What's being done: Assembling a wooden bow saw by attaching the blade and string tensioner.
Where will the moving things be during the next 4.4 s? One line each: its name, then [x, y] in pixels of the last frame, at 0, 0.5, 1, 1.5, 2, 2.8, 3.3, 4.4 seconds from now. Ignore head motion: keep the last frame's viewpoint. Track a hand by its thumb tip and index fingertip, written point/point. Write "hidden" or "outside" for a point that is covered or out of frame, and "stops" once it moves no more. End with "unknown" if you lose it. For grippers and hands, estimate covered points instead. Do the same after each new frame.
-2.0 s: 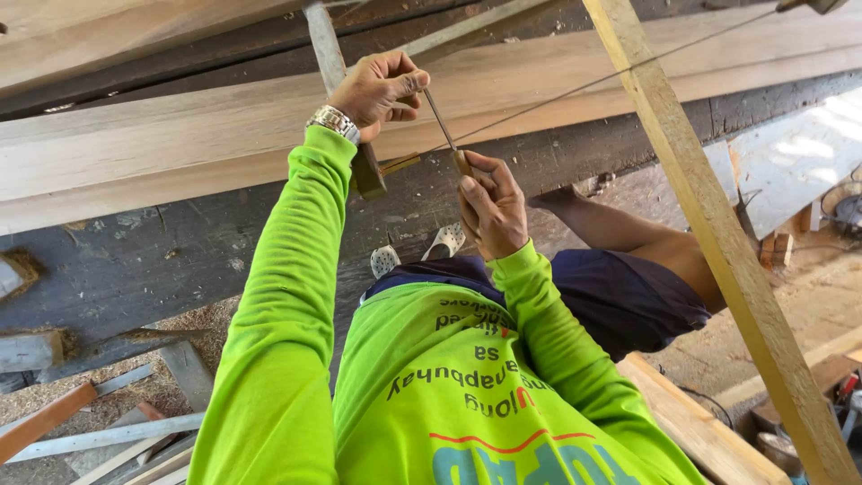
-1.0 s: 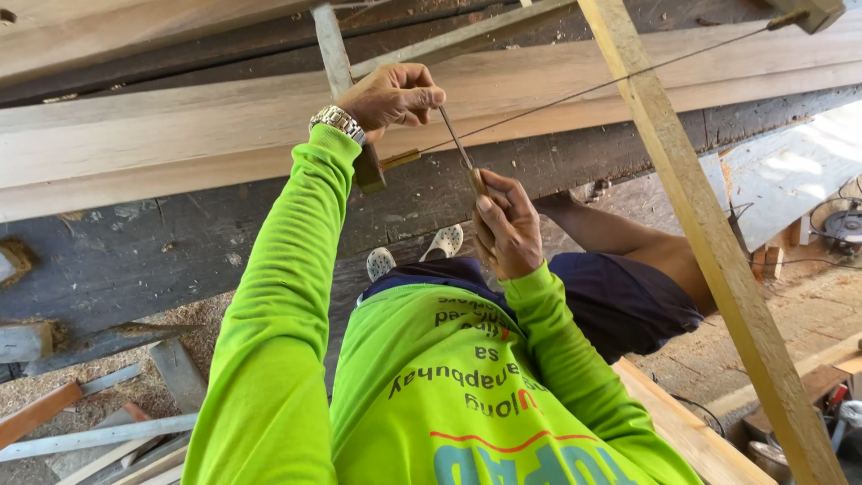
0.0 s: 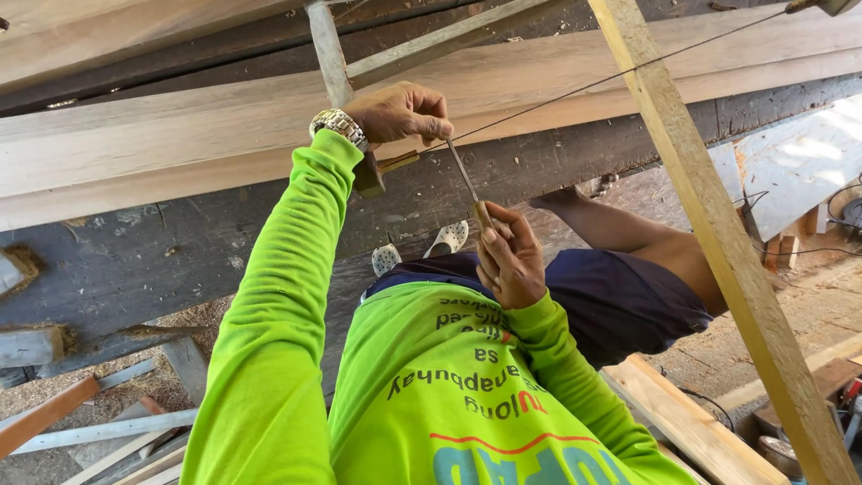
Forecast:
small metal file with wooden handle: [475, 198] [467, 165] [459, 157] [478, 198] [460, 151] [465, 157] [460, 148] [477, 182]
left hand: [450, 130]/[439, 136] [436, 85]/[427, 92] [437, 91]/[428, 96] [454, 126]/[446, 133] [430, 68]/[422, 78] [432, 79]/[426, 87] [434, 85]/[429, 92] [442, 104]/[438, 108]
right hand: [488, 229]/[480, 204] [480, 202]/[474, 176] [473, 192]/[467, 169] [490, 231]/[484, 206] [469, 184]/[466, 162] [478, 195]/[473, 173] [471, 184]/[467, 163] [490, 215]/[484, 191]

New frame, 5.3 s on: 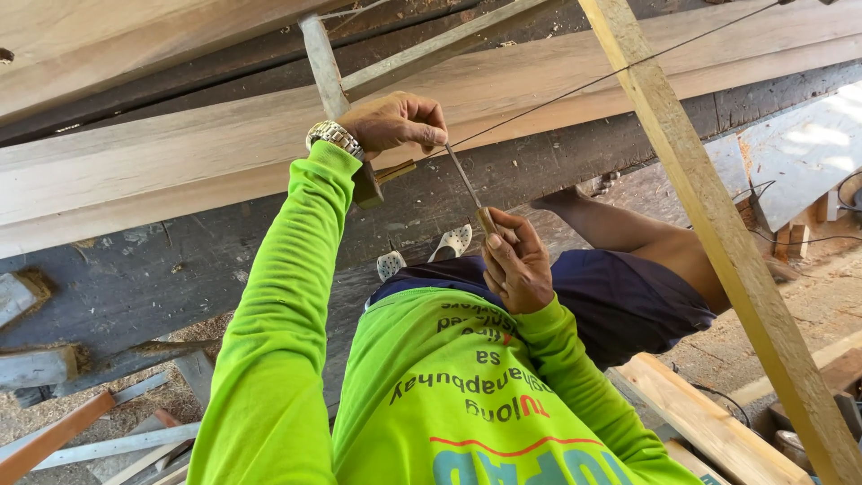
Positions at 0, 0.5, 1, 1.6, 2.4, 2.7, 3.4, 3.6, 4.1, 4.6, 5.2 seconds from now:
small metal file with wooden handle: [478, 203] [469, 172] [459, 158] [473, 192] [471, 183] [460, 158] [460, 156] [479, 187] [474, 182] [481, 196] [461, 157]
left hand: [443, 138]/[440, 140] [429, 96]/[423, 99] [429, 97]/[422, 100] [439, 131]/[434, 133] [436, 119]/[430, 119] [420, 84]/[413, 86] [424, 85]/[416, 88] [438, 107]/[433, 109] [439, 117]/[434, 121] [440, 116]/[436, 119] [424, 83]/[416, 86]
right hand: [493, 235]/[486, 210] [484, 207]/[477, 183] [473, 194]/[469, 171] [489, 222]/[482, 200] [486, 214]/[479, 192] [478, 192]/[471, 170] [479, 191]/[473, 169] [495, 220]/[487, 197] [487, 211]/[480, 192] [496, 227]/[489, 204] [480, 187]/[475, 167]

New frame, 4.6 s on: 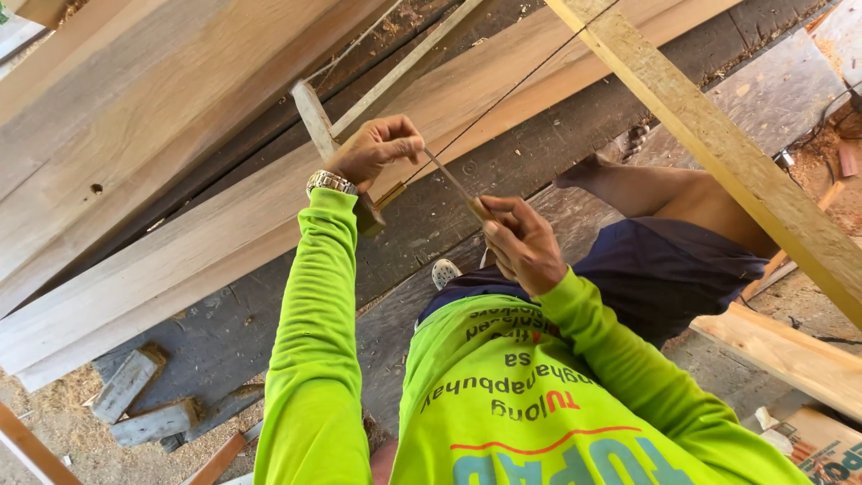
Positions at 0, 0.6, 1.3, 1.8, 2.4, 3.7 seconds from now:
small metal file with wooden handle: [470, 198] [443, 166] [435, 159] [466, 194] [461, 183] [466, 193]
left hand: [414, 135]/[414, 139] [393, 110]/[389, 115] [387, 104]/[384, 112] [421, 146]/[420, 152] [406, 125]/[411, 130] [413, 136]/[417, 140]
right hand: [487, 224]/[478, 204] [462, 191]/[456, 173] [453, 184]/[446, 166] [486, 220]/[478, 201] [484, 201]/[474, 202] [488, 216]/[476, 197]

